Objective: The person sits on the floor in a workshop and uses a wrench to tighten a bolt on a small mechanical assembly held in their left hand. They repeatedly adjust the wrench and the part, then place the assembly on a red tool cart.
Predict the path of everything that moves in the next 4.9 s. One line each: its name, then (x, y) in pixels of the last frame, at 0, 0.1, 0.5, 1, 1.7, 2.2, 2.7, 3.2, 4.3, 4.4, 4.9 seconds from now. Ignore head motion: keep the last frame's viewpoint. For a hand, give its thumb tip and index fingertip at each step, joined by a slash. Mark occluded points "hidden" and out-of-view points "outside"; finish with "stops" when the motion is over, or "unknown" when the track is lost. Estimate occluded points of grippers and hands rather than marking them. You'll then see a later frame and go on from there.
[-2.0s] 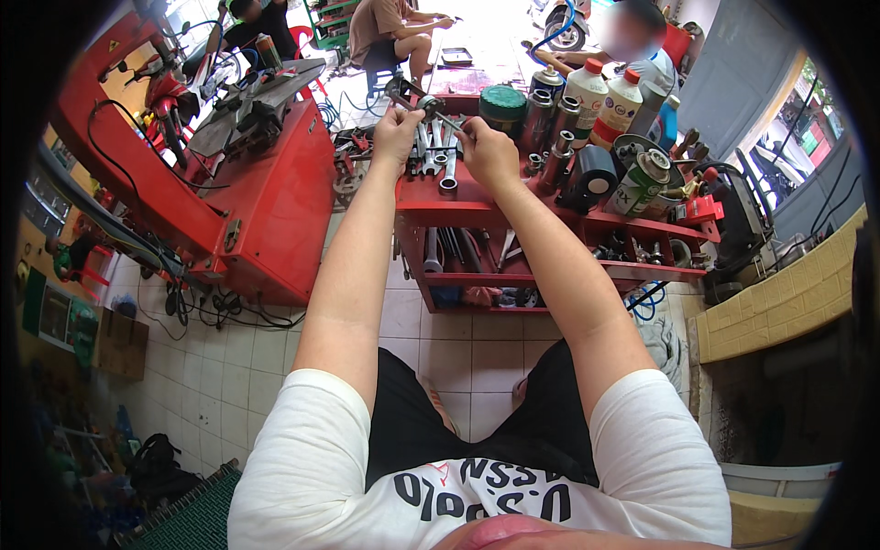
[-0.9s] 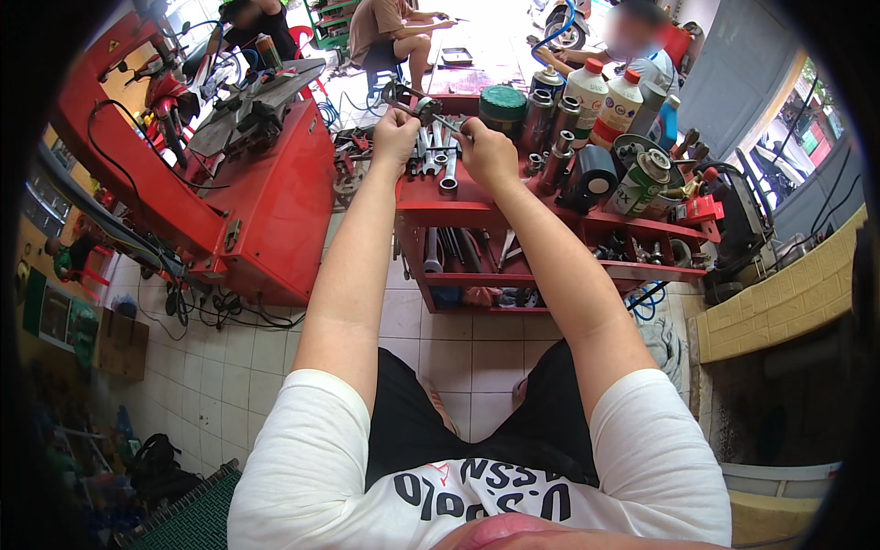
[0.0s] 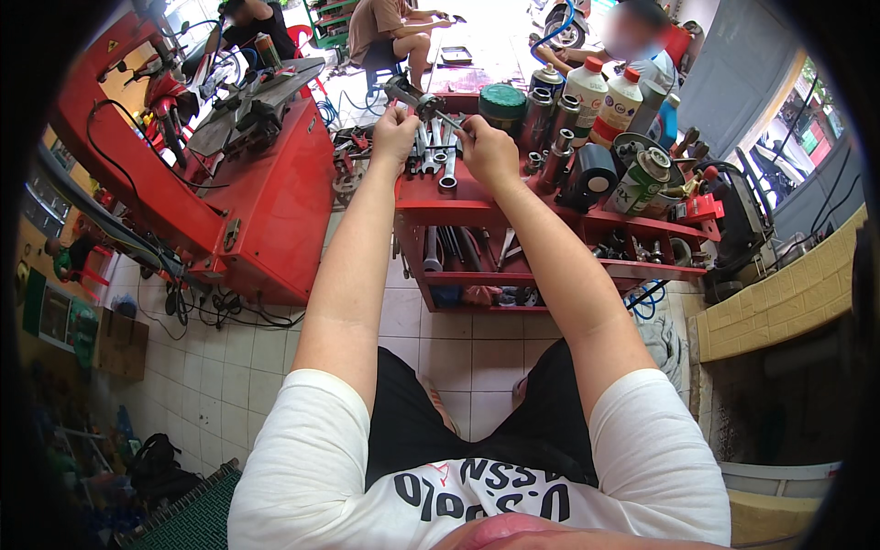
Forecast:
small metal puller assembly: (410, 98) (412, 95) (415, 94) (414, 95) (414, 95) (416, 95) (415, 91) (421, 89) (424, 84) (421, 86) (418, 90)

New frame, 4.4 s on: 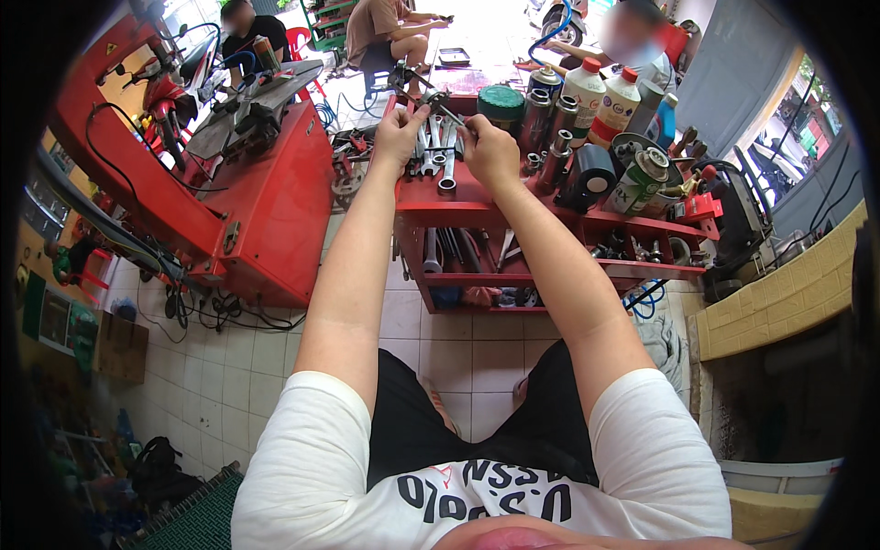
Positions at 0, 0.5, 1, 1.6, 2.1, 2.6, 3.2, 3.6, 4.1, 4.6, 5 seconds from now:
small metal puller assembly: (417, 87) (413, 91) (411, 92) (413, 92) (414, 90) (411, 88) (402, 99) (400, 115) (378, 119) stops
steel T-handle wrench: (455, 120) (450, 118) (451, 119) (454, 119) (453, 116) (452, 118) (446, 124) (437, 131) (431, 144) (423, 139) (430, 133)
left hand: (423, 116)/(413, 125) (425, 113)/(413, 126) (424, 112)/(416, 121) (422, 112)/(418, 122) (425, 118)/(418, 116) (424, 120)/(415, 118) (415, 103)/(415, 120) (391, 96)/(403, 111) (383, 103)/(382, 105) (373, 97)/(375, 101) (368, 98)/(371, 103)
right hand: (463, 128)/(471, 127) (459, 130)/(469, 130) (458, 130)/(467, 129) (460, 129)/(468, 129) (460, 130)/(470, 128) (460, 129)/(467, 129) (455, 134)/(463, 133) (446, 140)/(456, 136) (449, 158)/(459, 145) (446, 148)/(451, 148) (454, 145)/(459, 145)

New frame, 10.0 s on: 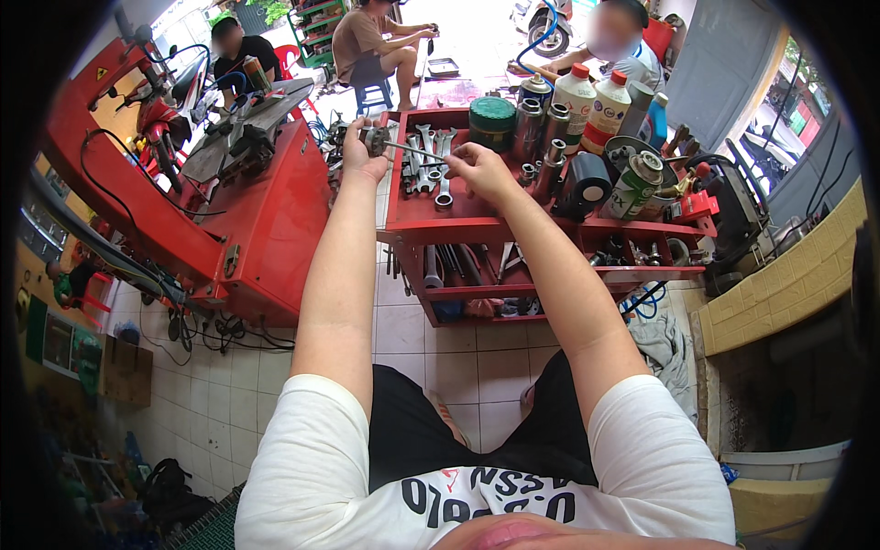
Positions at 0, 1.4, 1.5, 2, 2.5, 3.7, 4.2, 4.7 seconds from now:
right hand: (450, 161)/(453, 162) (452, 163)/(455, 166) (452, 162)/(454, 167) (450, 166)/(455, 164) (452, 165)/(455, 164) (450, 184)/(452, 181) stops

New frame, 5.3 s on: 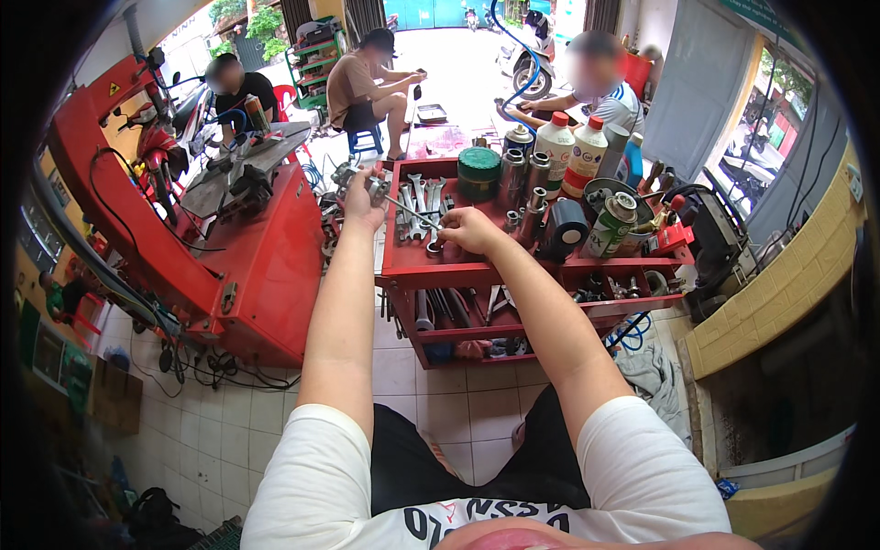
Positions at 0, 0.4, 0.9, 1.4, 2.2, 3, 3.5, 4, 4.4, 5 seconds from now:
steel T-handle wrench: (415, 213) (415, 214) (417, 210) (416, 209) (423, 195) (429, 185) (429, 190) stops
left hand: (366, 169)/(364, 168) (365, 170)/(366, 170) (369, 168)/(367, 168) (367, 167)/(364, 167) (367, 165)/(373, 163) (373, 157)/(385, 164) stops
right hand: (439, 234)/(440, 228) (438, 233)/(438, 228) (438, 229)/(440, 229) (440, 221)/(441, 230) (455, 191)/(448, 213) (460, 188)/(457, 193) (459, 192)/(455, 203) (457, 196)/(452, 207) (456, 196)/(454, 203) (456, 196)/(455, 199)

